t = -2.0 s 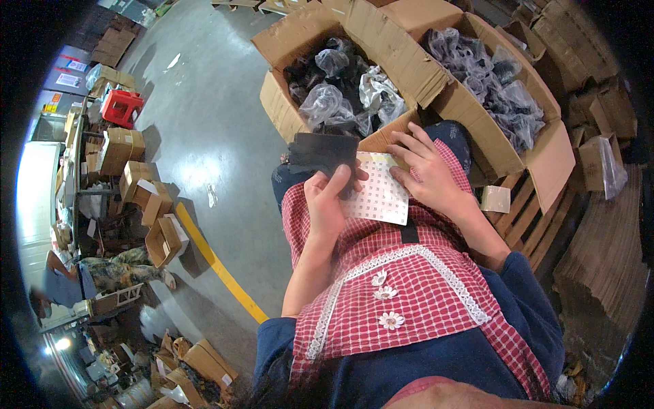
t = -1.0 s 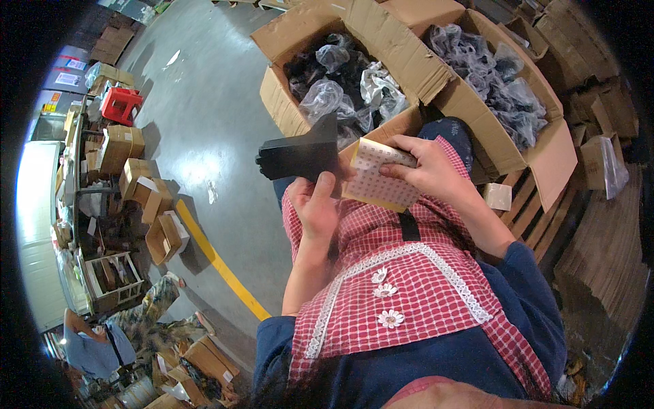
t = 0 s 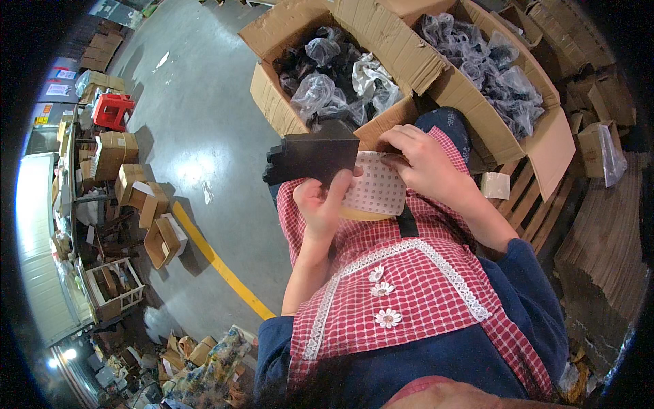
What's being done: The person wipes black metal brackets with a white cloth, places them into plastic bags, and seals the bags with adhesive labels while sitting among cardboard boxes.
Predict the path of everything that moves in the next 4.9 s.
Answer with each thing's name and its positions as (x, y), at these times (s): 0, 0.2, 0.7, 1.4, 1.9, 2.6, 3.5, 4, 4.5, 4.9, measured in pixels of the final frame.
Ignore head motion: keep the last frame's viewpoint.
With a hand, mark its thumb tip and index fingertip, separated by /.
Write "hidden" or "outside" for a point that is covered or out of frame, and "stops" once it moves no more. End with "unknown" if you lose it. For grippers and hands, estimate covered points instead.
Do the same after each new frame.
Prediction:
stack of black metal brackets: (315, 156) (318, 155) (318, 150) (337, 141) (343, 143) (357, 146) (354, 148) (330, 141) (330, 141) (361, 149)
white sheet of small stickers: (373, 186) (374, 188) (372, 195) (373, 202) (376, 209) (377, 217) (378, 217) (378, 202) (376, 205) (383, 218)
left hand: (345, 173)/(350, 172) (349, 171)/(354, 174) (347, 164)/(351, 172) (360, 161)/(359, 171) (371, 166)/(370, 174) (381, 172)/(371, 180) (378, 171)/(373, 177) (360, 162)/(360, 160) (359, 162)/(360, 161) (387, 173)/(375, 175)
right hand: (392, 160)/(385, 142) (395, 162)/(385, 144) (393, 163)/(379, 147) (379, 144)/(376, 136) (376, 137)/(373, 126) (377, 138)/(360, 122) (389, 110)/(386, 91) (389, 163)/(384, 147) (392, 166)/(390, 152) (382, 154)/(378, 146)

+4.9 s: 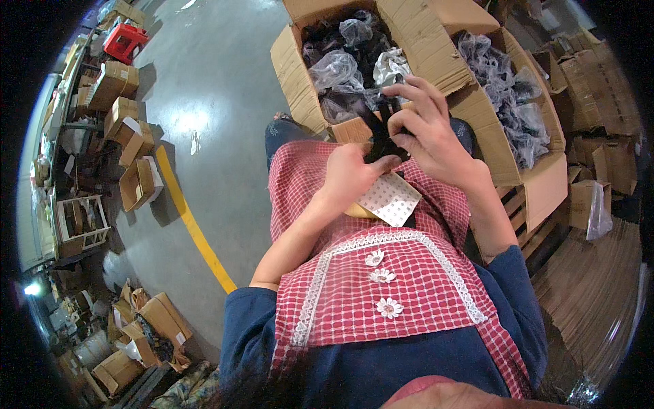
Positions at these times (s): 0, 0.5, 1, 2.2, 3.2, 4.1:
stack of black metal brackets: (380, 128) (384, 134) (366, 117) (353, 121) (410, 134) (396, 141)
white sheet of small stickers: (389, 198) (391, 203) (393, 185) (520, 135) (512, 135) (512, 135)
left hand: (398, 159)/(383, 158) (398, 166)/(383, 158) (383, 145)/(380, 152) (364, 139)/(366, 144) (391, 166)/(396, 149) (353, 119)/(379, 124)
right hand: (401, 138)/(401, 129) (395, 139)/(396, 130) (427, 130)/(427, 121) (526, 154)/(535, 149) (420, 145)/(410, 121) (424, 134)/(419, 112)

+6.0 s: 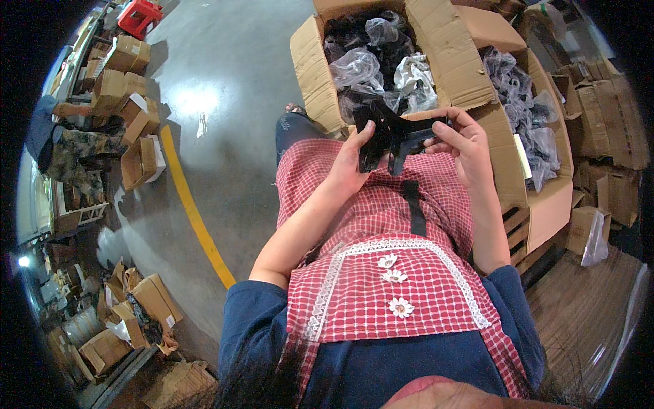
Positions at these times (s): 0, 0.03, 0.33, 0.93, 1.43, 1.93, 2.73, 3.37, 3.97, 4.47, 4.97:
stack of black metal brackets: (393, 135) (392, 135) (388, 145) (386, 152) (393, 147) (390, 151) (420, 142) (416, 146) (409, 153) (423, 137) (435, 126)
clear plastic bag: (357, 71) (357, 71) (357, 71) (357, 71) (357, 71) (357, 71) (357, 71) (343, 88) (333, 102) (311, 99) (376, 103)
left hand: (366, 123)/(386, 126) (364, 122)/(384, 124) (363, 122)/(385, 127) (380, 129)/(403, 140) (371, 132)/(400, 135) (389, 159)/(399, 145) (373, 96)/(375, 98) (336, 65)/(330, 58) (300, 87)/(301, 85) (333, 114)/(342, 95) (359, 85)/(346, 86)
right hand: (437, 126)/(433, 116) (437, 127)/(433, 117) (431, 143)/(427, 130) (409, 198)/(404, 188) (396, 193)/(394, 184) (424, 158)/(424, 126) (437, 143)/(433, 133) (431, 153)/(428, 145) (424, 156)/(423, 147) (437, 143)/(433, 137) (452, 133)/(440, 124)

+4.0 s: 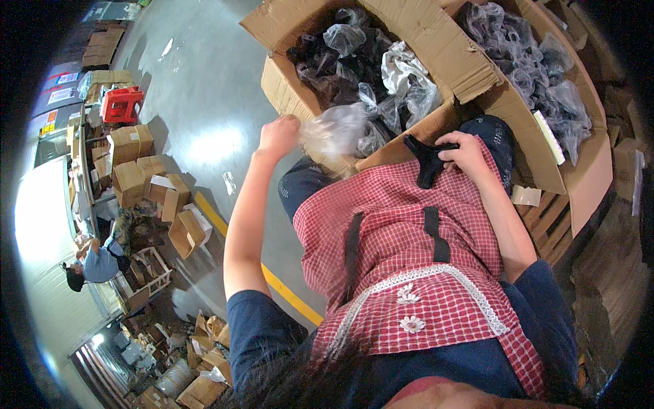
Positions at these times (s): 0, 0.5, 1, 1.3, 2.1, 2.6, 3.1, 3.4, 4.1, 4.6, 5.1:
stack of black metal brackets: (427, 158) (435, 139) (438, 134) (425, 125) (425, 208) (430, 198) (434, 210) (422, 193) (441, 232) (439, 195) (591, 75)
clear plastic bag: (333, 133) (310, 140) (367, 137) (415, 162) (416, 223) (419, 212) (427, 234) (409, 206) (440, 238) (432, 192) (597, 81)
left hand: (295, 131)/(296, 127) (339, 143)/(339, 122) (342, 125)/(332, 128) (384, 140)/(380, 142) (401, 191)/(399, 182) (374, 205)/(374, 195) (404, 234)/(410, 220) (365, 222)/(373, 211) (428, 235)/(434, 228) (417, 219)/(426, 215) (354, 189)/(350, 176)
right hand: (443, 158)/(439, 147) (451, 142)/(446, 134) (460, 138)/(444, 132) (453, 143)/(455, 123) (435, 209)/(421, 202) (451, 198)/(436, 187) (435, 231)/(425, 210) (455, 211)/(445, 185) (449, 256)/(425, 233) (454, 197)/(446, 186) (597, 103)/(596, 90)

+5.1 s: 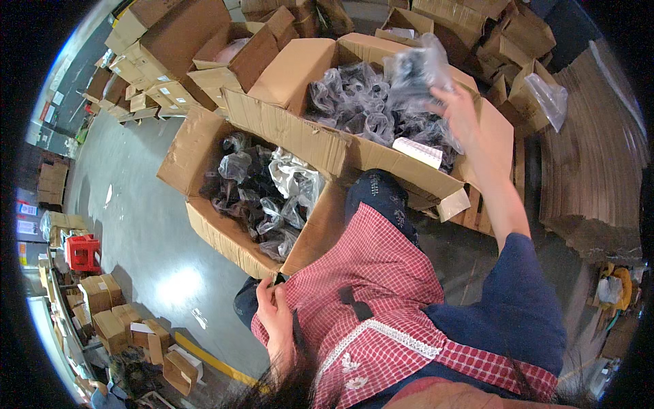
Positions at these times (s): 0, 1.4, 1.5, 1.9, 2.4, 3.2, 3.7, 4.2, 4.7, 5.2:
stack of black metal brackets: (411, 74) (433, 113) (433, 113) (433, 113) (433, 113) (433, 113) (433, 113) (433, 113) hidden hidden
white sheet of small stickers: (417, 152) (417, 152) (417, 152) (416, 157) (358, 266) (354, 294) (347, 297) (354, 277) (449, 129) (412, 135)
clear plastic bag: (417, 74) (435, 110) (435, 110) (435, 110) (435, 110) (435, 110) (435, 110) (435, 110) hidden hidden
left hand: (278, 287)/(272, 278) (274, 310)/(267, 300) (272, 309)/(264, 299) (277, 302)/(273, 294) (346, 288)/(312, 259) (326, 294)/(311, 273) (321, 287)/(315, 285) (322, 266)/(320, 269) (271, 241)/(265, 237) (269, 230)/(259, 224)
right hand: (431, 90)/(428, 80) (461, 85)/(461, 82) (450, 91)/(449, 82) (430, 172)/(421, 154) (381, 261)/(358, 253) (356, 268)/(347, 255) (346, 275)/(337, 268) (354, 243)/(350, 235) (457, 105)/(458, 92) (289, 185)/(275, 175)

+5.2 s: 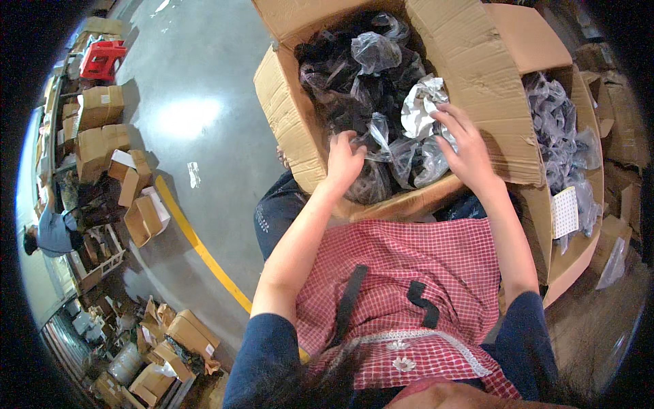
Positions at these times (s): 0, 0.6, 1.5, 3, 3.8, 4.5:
black metal corner bracket: hidden (416, 115) (401, 118) (405, 95) (303, 106) (304, 105)
left hand: (362, 147)/(352, 132) (350, 127)/(342, 114) (364, 137)/(350, 103) (315, 104)/(319, 95) (289, 96)/(304, 91) (299, 96)/(302, 91)
right hand: (443, 139)/(438, 117) (405, 90)/(406, 87) (418, 130)/(419, 115) (399, 95)/(403, 98) (394, 97)/(398, 91) (371, 103)/(380, 110)

